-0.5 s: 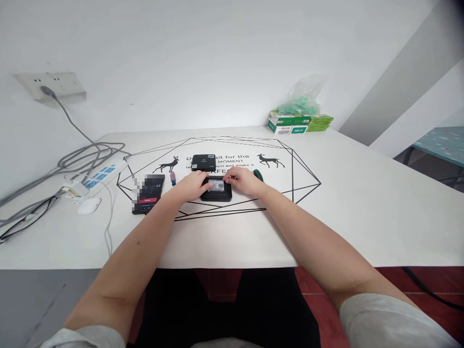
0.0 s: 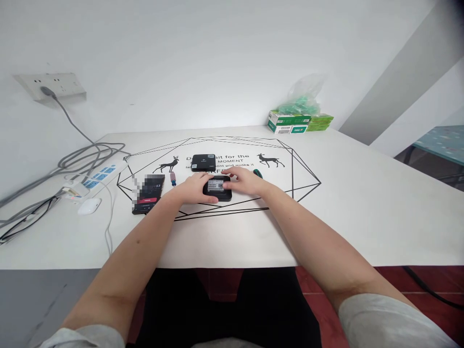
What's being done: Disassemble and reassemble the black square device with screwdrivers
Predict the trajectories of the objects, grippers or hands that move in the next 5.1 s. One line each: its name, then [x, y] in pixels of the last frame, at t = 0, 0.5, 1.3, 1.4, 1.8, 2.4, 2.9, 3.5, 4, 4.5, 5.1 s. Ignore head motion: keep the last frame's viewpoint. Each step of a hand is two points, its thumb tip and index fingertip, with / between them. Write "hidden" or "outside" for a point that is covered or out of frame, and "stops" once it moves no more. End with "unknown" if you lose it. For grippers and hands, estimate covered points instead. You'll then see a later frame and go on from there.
black square device with white label: [217, 189] [220, 191] [228, 195] stops
green and black screwdriver: [258, 174] [258, 174] [246, 153] [244, 154] [243, 161] stops
left hand: [217, 196]/[213, 178] [221, 208]/[220, 182] [226, 215]/[218, 177] [226, 218]/[220, 177] [222, 216]/[219, 178] stops
right hand: [225, 182]/[220, 176] [225, 196]/[219, 175] [242, 153]/[244, 138] [239, 155]/[241, 140] [232, 161]/[236, 150] [237, 157]/[245, 154] [246, 154]/[236, 153] [236, 158]/[246, 154] [238, 157]/[235, 151] [245, 153]/[238, 149] [237, 156]/[241, 152]

